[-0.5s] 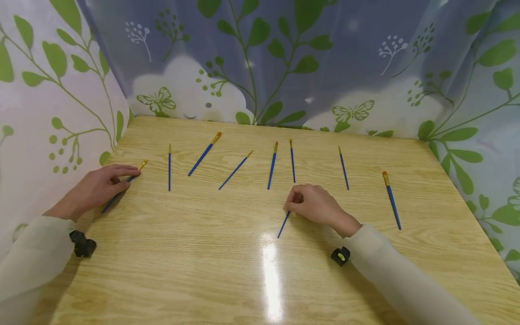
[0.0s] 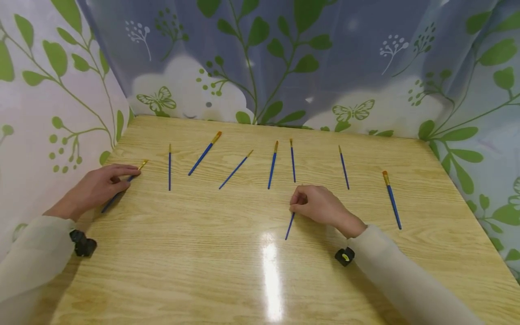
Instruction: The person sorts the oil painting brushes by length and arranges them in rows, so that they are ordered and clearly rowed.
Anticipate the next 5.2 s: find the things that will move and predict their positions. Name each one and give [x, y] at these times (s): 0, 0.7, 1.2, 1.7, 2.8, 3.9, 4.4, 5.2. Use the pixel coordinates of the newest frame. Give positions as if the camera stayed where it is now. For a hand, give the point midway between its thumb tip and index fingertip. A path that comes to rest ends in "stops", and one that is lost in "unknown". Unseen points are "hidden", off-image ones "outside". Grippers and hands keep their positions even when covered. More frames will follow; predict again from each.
thin blue paintbrush: [292, 217] [316, 204] [321, 198] [320, 196] [330, 183] [356, 163] [357, 165] [355, 168]
right hand: [291, 205] [309, 198] [315, 194] [317, 195] [325, 182] [348, 153] [349, 158] [346, 162]

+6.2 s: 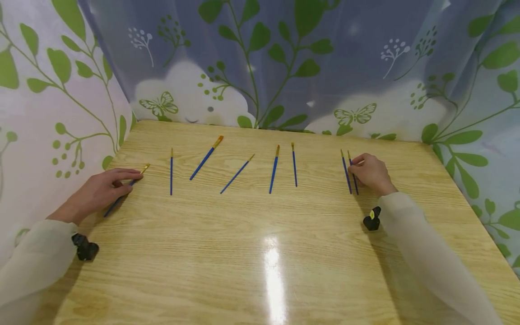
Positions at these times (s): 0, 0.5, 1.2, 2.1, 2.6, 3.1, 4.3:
right hand: [346, 166] [345, 164] [347, 163] [378, 176] [382, 183] [382, 183] [378, 186]

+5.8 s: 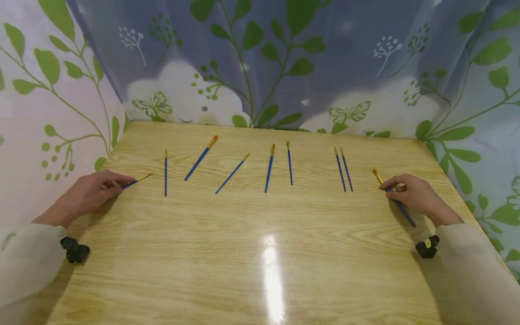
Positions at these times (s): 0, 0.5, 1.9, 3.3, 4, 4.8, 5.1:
blue paintbrush with small flat tip: [123, 187] [124, 187] [123, 182] [183, 174] [209, 172] [242, 167] [250, 166]
left hand: [135, 183] [136, 185] [135, 180] [196, 170] [219, 169] [247, 165] [255, 164]

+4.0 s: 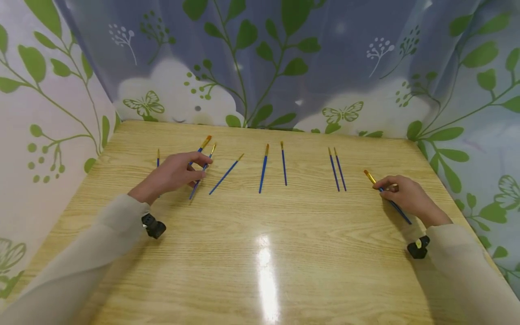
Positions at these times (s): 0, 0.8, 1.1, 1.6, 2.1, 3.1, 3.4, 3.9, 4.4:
blue paintbrush with small flat tip: [203, 172] [236, 168] [244, 166] [266, 162] [283, 156] [292, 161] stops
left hand: [213, 169] [241, 166] [249, 164] [268, 161] [286, 156] [294, 160] stops

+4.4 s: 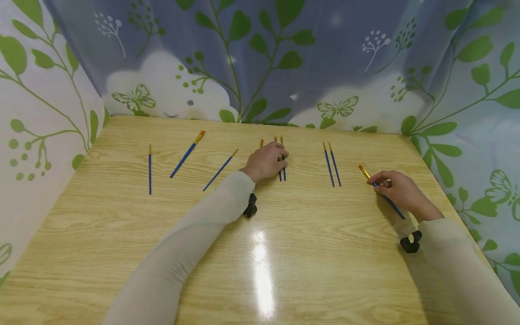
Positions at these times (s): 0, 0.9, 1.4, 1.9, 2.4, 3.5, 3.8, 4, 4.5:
left hand: [287, 159] [280, 152] [254, 146] [228, 145] [229, 155] [229, 161] stops

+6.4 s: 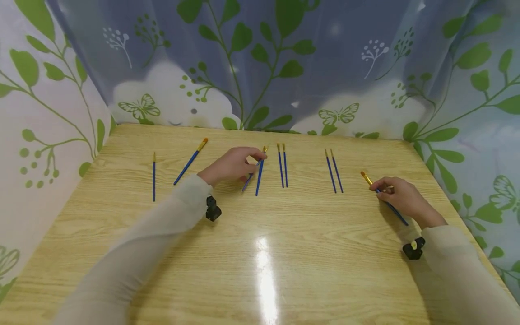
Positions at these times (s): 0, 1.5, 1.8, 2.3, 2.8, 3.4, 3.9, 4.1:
thin blue paintbrush: [254, 171] [315, 167] [322, 170] stops
left hand: [263, 163] [316, 165] [321, 166] [321, 166] [322, 168] [310, 156] [281, 150] [274, 152]

